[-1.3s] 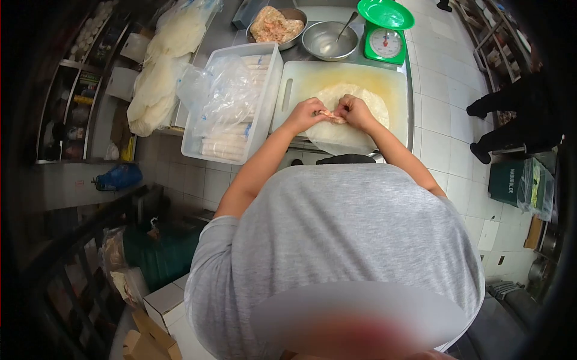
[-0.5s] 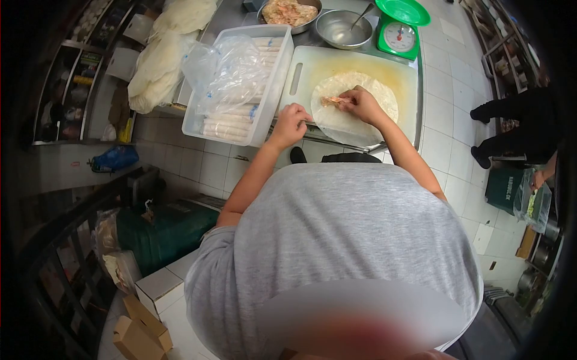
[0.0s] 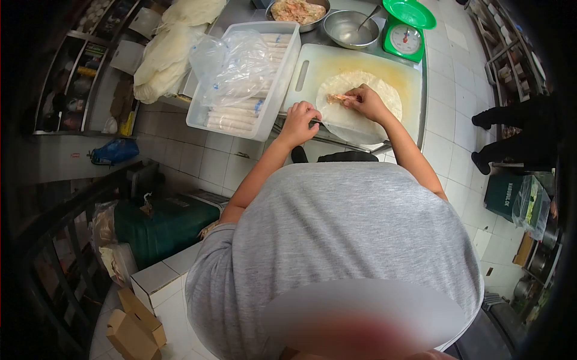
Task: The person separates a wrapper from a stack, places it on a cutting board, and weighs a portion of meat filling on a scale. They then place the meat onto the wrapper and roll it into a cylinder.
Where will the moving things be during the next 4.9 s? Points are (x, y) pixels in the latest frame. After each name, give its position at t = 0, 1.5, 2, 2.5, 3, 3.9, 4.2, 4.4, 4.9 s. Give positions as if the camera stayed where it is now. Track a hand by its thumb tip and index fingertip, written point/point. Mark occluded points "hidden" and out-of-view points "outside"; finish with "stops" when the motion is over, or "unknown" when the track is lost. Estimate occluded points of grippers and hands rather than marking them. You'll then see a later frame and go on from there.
portion of pink meat filling: (343, 97) (340, 100) (337, 98) (347, 98) (356, 101) (368, 105) stops
left hand: (317, 126)/(319, 119) (336, 105)/(336, 94) (331, 100)/(331, 92) (341, 106)/(342, 94) (352, 104)/(355, 97) (370, 112)/(371, 101) (376, 115)/(376, 105) (381, 116)/(382, 106) (385, 116)/(385, 108)
right hand: (346, 104)/(347, 96) (348, 103)/(347, 96) (338, 101)/(337, 94) (352, 105)/(352, 99) (356, 105)/(360, 98) (377, 114)/(376, 105) (383, 113)/(381, 104) (385, 114)/(384, 106) (391, 115)/(391, 108)

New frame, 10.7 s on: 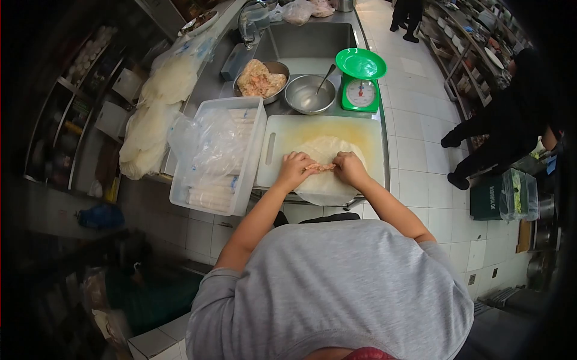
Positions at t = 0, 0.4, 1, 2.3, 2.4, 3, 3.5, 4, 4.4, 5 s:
left hand: (316, 176)/(313, 161) (320, 175)/(317, 161) (298, 170)/(297, 162) (304, 170)/(303, 162) (307, 171)/(307, 162) (319, 173)/(318, 163) (324, 171)/(323, 165) (348, 175)/(346, 164) (353, 171)/(352, 166) (348, 175)/(345, 157)
right hand: (334, 171)/(334, 166) (325, 168)/(328, 165) (309, 169)/(313, 167) (349, 171)/(350, 167) (348, 172)/(348, 166) (340, 171)/(342, 167) (328, 171)/(330, 164) (355, 174)/(356, 166) (362, 172)/(362, 167) (360, 171)/(362, 165)

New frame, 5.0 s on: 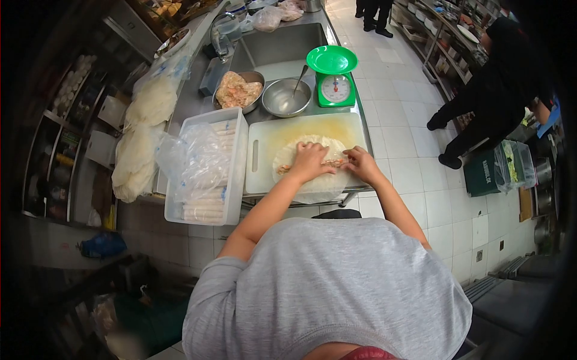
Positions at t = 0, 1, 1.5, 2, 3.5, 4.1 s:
thin pale spring roll wrapper: (312, 169) (312, 169) (312, 169) (312, 169) (312, 146) (312, 155)
left hand: (332, 170)/(328, 153) (285, 174)/(282, 168) (288, 173)/(284, 166) (290, 169)/(288, 166) (297, 131)/(296, 125) (310, 171)/(309, 160)
right hand: (344, 165)/(345, 158) (309, 171)/(310, 165) (298, 169)/(300, 167) (296, 167)/(299, 164) (318, 162)/(315, 151) (322, 168)/(320, 162)

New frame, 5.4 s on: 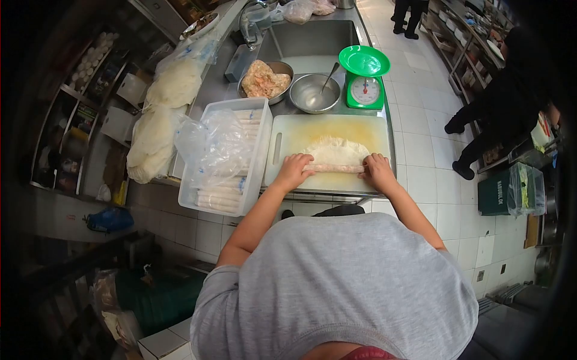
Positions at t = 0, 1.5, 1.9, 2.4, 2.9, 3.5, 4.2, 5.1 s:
thin pale spring roll wrapper: (334, 159) (334, 153) (333, 147) (333, 139) (326, 135) (276, 101) (296, 103) (295, 108)
left hand: (314, 172)/(311, 163) (331, 161)/(330, 153) (329, 153)/(326, 146) (327, 141)/(326, 135) (304, 129)/(307, 134) (286, 88)/(286, 97) (304, 92)/(303, 95) (306, 91)/(299, 97)
right hand: (361, 176)/(366, 166) (340, 161)/(341, 152) (338, 153)/(339, 145) (334, 143)/(333, 131) (328, 136)/(329, 136) (309, 109)/(322, 104) (288, 89)/(292, 84) (317, 79)/(299, 84)

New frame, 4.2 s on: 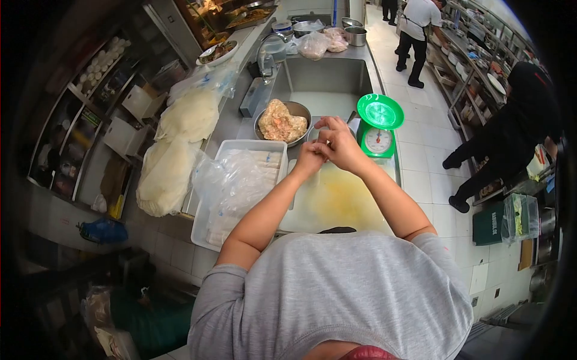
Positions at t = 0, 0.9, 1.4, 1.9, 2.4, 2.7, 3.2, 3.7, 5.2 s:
thin pale spring roll wrapper: (318, 155) (319, 163) (316, 174) (318, 181) (321, 182) (322, 192) (323, 164) (326, 170) (286, 159)
left hand: (329, 147)/(328, 149) (333, 149)/(326, 154) (338, 171)/(332, 176) (341, 179)/(335, 183) (344, 176)/(335, 173) (346, 182)/(336, 182) (265, 133)/(293, 138) (312, 148)/(341, 168) (273, 140)/(286, 144)
right hand: (318, 147)/(322, 142) (352, 147)/(332, 146) (347, 160)/(322, 160) (331, 185)/(324, 173) (320, 195)/(330, 180) (332, 197)/(332, 179) (349, 186)/(344, 174) (336, 143)/(330, 122) (305, 173)/(307, 152)

